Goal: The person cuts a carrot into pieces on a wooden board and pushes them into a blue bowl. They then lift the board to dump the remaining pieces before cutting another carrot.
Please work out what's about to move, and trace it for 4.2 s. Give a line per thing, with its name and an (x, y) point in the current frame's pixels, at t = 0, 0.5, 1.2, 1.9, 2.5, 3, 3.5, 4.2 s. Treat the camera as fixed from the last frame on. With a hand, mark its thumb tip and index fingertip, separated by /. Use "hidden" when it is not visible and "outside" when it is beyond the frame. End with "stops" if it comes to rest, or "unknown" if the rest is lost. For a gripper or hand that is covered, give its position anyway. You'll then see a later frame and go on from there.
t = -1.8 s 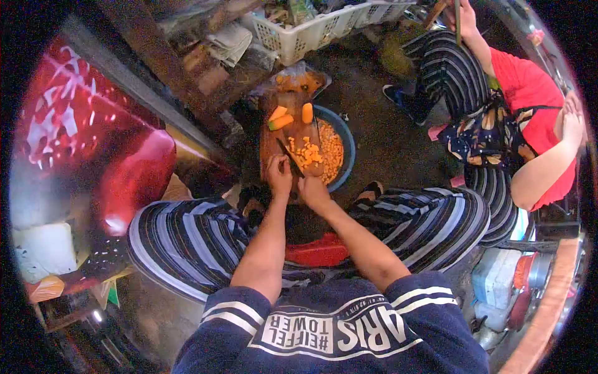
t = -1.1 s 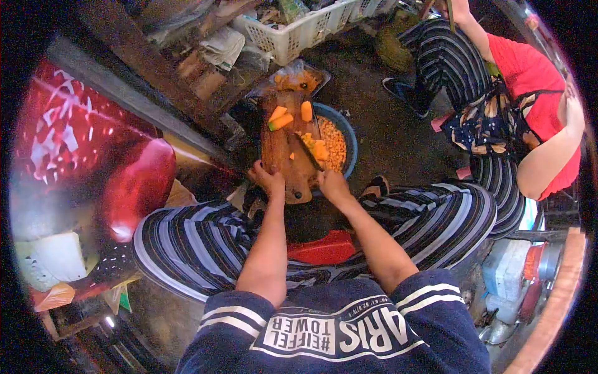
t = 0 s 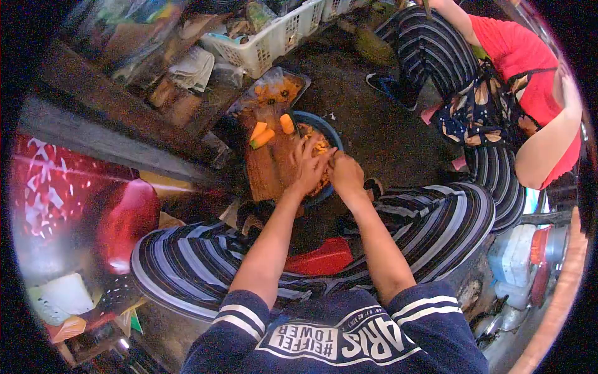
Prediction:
kitchen knife: (322, 150) (339, 149) (303, 170) (300, 164) (294, 168) (287, 163) (283, 163) (282, 164)
pair of carrot slices: (261, 136) (261, 136) (264, 133) (269, 151) (276, 159) stops
left hand: (327, 158)/(332, 151) (315, 143)/(316, 138) (267, 142)/(257, 127) (273, 155)/(259, 149) (276, 169)/(269, 153) (280, 173)/(274, 155) stops
right hand: (332, 167)/(338, 158) (358, 168)/(365, 157) (322, 182)/(325, 190) (307, 179)/(313, 175) (302, 184)/(305, 181) (299, 183)/(305, 178) (296, 182)/(303, 182) (288, 184)/(297, 189)

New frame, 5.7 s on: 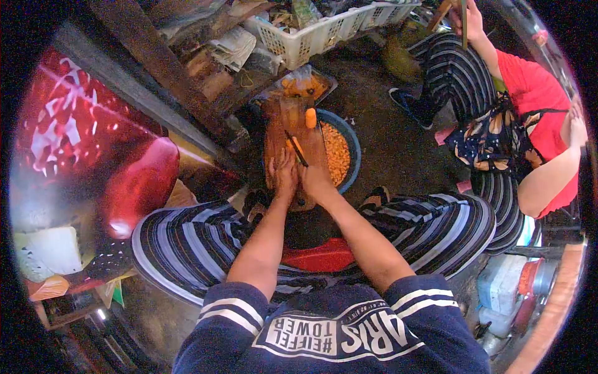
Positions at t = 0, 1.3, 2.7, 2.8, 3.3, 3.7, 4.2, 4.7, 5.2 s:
kitchen knife: (297, 151) (294, 152) (311, 150) (310, 154) (305, 153) (302, 152) (301, 151) (301, 149) (296, 152)
pair of carrot slices: (293, 147) (294, 148) (297, 150) (297, 154) (297, 160) stops
left hand: (293, 165)/(292, 149) (290, 166)/(292, 152) (296, 162)/(289, 142) (295, 165)/(290, 145) (293, 166)/(287, 154) (289, 167)/(287, 161) stops
right hand: (300, 170)/(307, 175) (296, 169)/(304, 178) (323, 167)/(331, 167) (320, 172)/(328, 170) (317, 171)/(324, 176) (310, 167)/(318, 175) (310, 169)/(315, 174) (308, 165)/(314, 173) (305, 170)/(311, 176)

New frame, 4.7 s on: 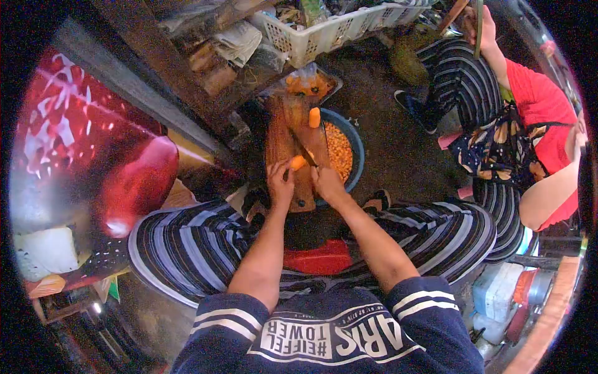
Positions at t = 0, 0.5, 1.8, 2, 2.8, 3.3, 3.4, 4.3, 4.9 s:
kitchen knife: (305, 150) (299, 153) (296, 160) (296, 154) (292, 162) (290, 164) (289, 161) (290, 167) (298, 171)
left hand: (290, 168)/(290, 161) (289, 170)/(289, 163) (286, 171)/(285, 166) (286, 169)/(285, 164) (285, 172)/(283, 166) (285, 171)/(283, 167) (285, 171)/(283, 167) (284, 170)/(283, 167) (272, 173)/(274, 165)
right hand: (311, 166)/(316, 175) (307, 171)/(313, 178) (304, 179)/(311, 183) (303, 170)/(308, 176) (299, 183)/(307, 189) (297, 184)/(305, 190) (298, 181)/(305, 188) (296, 185)/(305, 191) (306, 190)/(310, 195)

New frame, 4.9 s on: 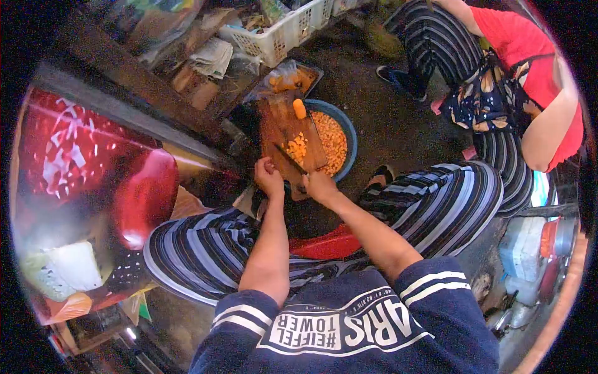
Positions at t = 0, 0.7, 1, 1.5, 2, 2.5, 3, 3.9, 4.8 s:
kitchen knife: (292, 161) (342, 142) (341, 131) (352, 128) (338, 124) (306, 139) (301, 140) (296, 134) (295, 139)
pair of carrot slices: (296, 148) (336, 143) (338, 130) hidden hidden hidden hidden hidden hidden
thick carrot chunk: (299, 108) (299, 108) (299, 108) (299, 108) (299, 108) (284, 135) stops
left hand: (269, 168)/(269, 160) (300, 148)/(301, 137) (346, 137)/(351, 133) (334, 127)/(336, 122) (298, 112)/(297, 96) (288, 139)/(279, 128) (289, 136)/(281, 127) (285, 132)/(283, 131) (284, 133)/(282, 132)
right hand: (303, 177)/(309, 181) (341, 153)/(351, 151) (354, 143)/(357, 137) (373, 141)/(377, 132) (341, 139)/(351, 148) (314, 155)/(320, 160) (310, 158)/(316, 162) (305, 155)/(312, 148) (305, 158)/(314, 160)

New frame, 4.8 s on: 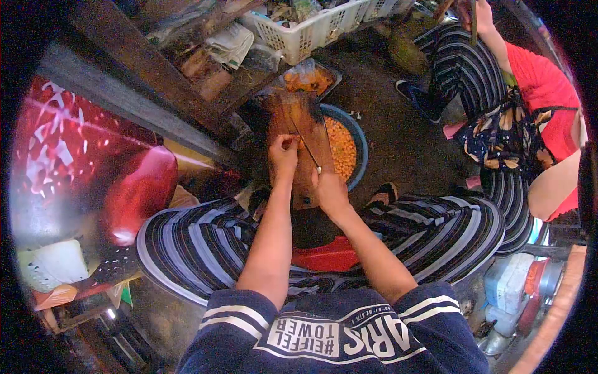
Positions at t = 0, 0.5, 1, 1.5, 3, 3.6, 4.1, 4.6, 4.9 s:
kitchen knife: (307, 149) (305, 145) (303, 147) (305, 135) (302, 136) (300, 145) (300, 151) (301, 150) (318, 129)
thick carrot chunk: (297, 143) (299, 142) (299, 141) (300, 142) (302, 141) (304, 139) (305, 138) (312, 132) (312, 132)
left hand: (295, 138)/(293, 137) (296, 139)/(294, 138) (297, 141)/(295, 140) (296, 140)/(293, 140) (295, 142)/(293, 141) (294, 143)/(291, 142) (301, 143)/(295, 133) (286, 128)/(279, 121) (299, 148)/(288, 140)
right hand: (316, 171)/(324, 173) (309, 164)/(316, 171) (307, 163)/(314, 166) (314, 162)/(320, 167) (312, 162)/(318, 157) (308, 168)/(316, 175) (306, 163)/(310, 151) (305, 166)/(312, 163) (323, 151)/(327, 155)

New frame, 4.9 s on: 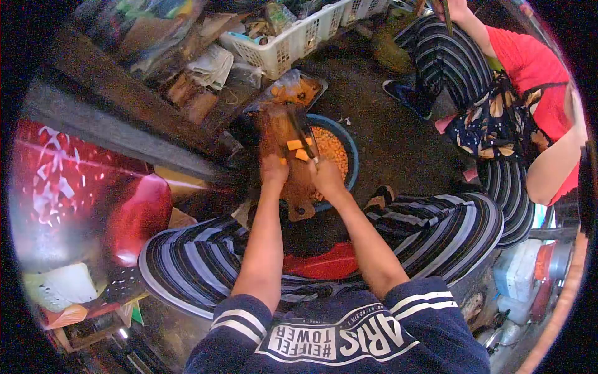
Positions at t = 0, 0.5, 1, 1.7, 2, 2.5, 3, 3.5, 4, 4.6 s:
kitchen knife: (304, 140) (329, 123) (331, 124) (301, 181) (301, 173) (300, 174) (298, 176) stops
thick carrot chunk: (298, 144) (306, 138) (300, 134) (292, 129) stops
carrot slab: (305, 155) (305, 155) (312, 147) (289, 170) stops
left hand: (288, 160)/(278, 154) (302, 145)/(300, 135) (306, 156)/(309, 145) (284, 171)/(281, 161) (293, 177)/(288, 159) (294, 179)/(288, 162) (292, 182)/(288, 165) stops
right hand: (310, 162)/(316, 165) (331, 147)/(337, 151) (336, 146)/(340, 150) (308, 201)/(316, 203) (313, 194)/(321, 195) (312, 193)/(320, 196) (304, 191)/(313, 199) (304, 195)/(313, 199) stops

